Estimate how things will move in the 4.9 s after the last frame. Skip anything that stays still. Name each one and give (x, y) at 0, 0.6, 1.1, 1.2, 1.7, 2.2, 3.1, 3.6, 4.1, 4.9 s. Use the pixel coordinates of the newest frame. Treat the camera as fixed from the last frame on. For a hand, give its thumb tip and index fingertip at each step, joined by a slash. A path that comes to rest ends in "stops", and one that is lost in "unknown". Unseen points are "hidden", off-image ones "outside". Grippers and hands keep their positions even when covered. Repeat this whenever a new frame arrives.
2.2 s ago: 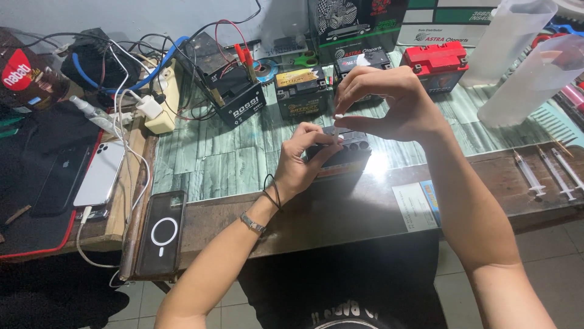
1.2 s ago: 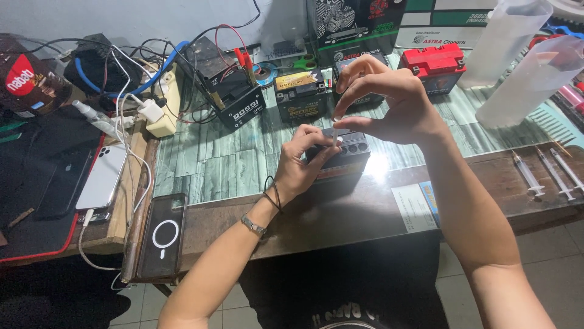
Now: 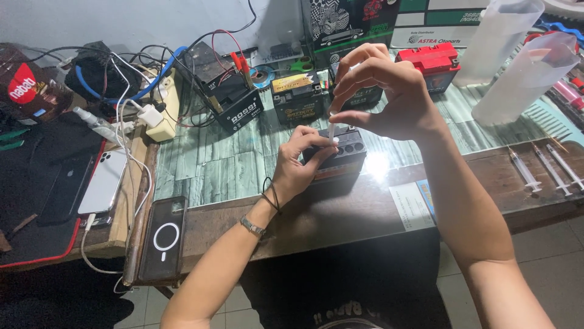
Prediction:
thin clear plastic syringe: (332, 133) (331, 134) (331, 133) (331, 133) (332, 132) (332, 131) (331, 130) (332, 129) (332, 127) (339, 117)
left hand: (334, 152)/(335, 143) (334, 152)/(336, 146) (334, 152)/(335, 146) (335, 151)/(335, 146) (335, 151)/(336, 146) (335, 152)/(336, 146) (334, 151)/(335, 147) (334, 152)/(333, 145) (334, 152)/(333, 145) (290, 130)/(315, 125)
right hand: (331, 128)/(337, 95) (333, 123)/(338, 84) (333, 119)/(341, 79) (334, 118)/(341, 77) (333, 112)/(343, 72) (336, 107)/(347, 66) (334, 104)/(348, 61) (335, 146)/(349, 71) (325, 141)/(338, 81) (332, 127)/(355, 65)

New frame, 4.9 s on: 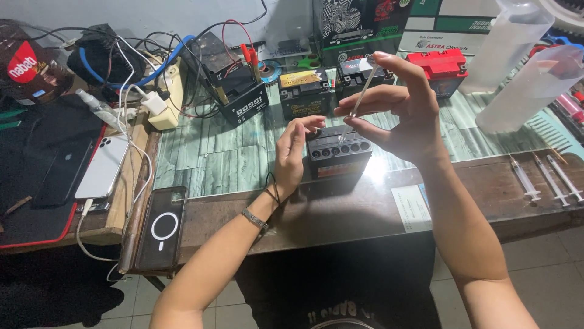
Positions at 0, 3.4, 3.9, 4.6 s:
thin clear plastic syringe: (353, 113) outside (572, 34) (472, 12)
left hand: (299, 125)/(324, 121) (305, 123)/(322, 131) stops
right hand: (343, 124)/(375, 61) outside unknown

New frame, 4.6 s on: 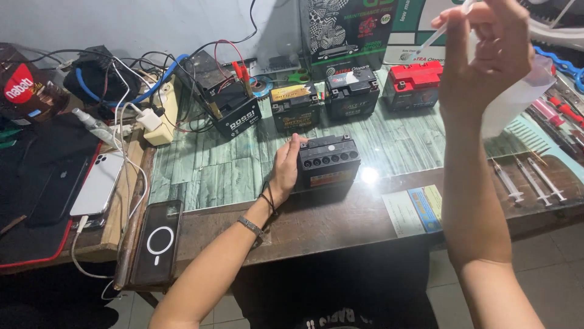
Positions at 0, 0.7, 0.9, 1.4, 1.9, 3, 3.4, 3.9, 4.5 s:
thin clear plastic syringe: (440, 32) (370, 90) (365, 94) (356, 104) (353, 105) (336, 122) (331, 127) (324, 132) (329, 135)
left hand: (295, 135)/(311, 145) (295, 136)/(311, 145) (295, 136)/(312, 145) (294, 137)/(312, 145) (295, 137)/(312, 145) (297, 136)/(316, 146) (298, 136)/(318, 147) (310, 140)/(316, 132) (328, 156)/(330, 148)
right hand: (460, 10)/outside (380, 69)/(394, 53) (372, 75)/(385, 59) (361, 85)/(372, 71) (356, 88)/(367, 72) (334, 114)/(335, 92) (330, 119)/(327, 96) (321, 131)/(316, 116) (327, 137)/(320, 117)

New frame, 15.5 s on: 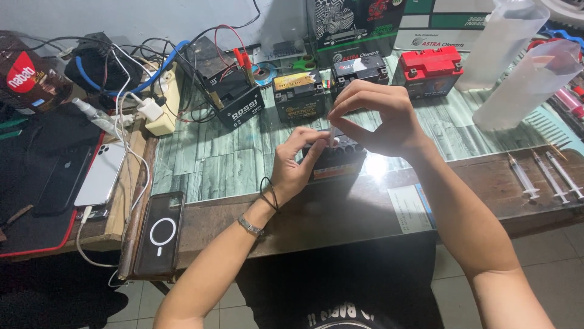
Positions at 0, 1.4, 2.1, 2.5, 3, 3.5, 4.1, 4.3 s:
left hand: (324, 142)/(331, 135) (334, 151)/(333, 143) stops

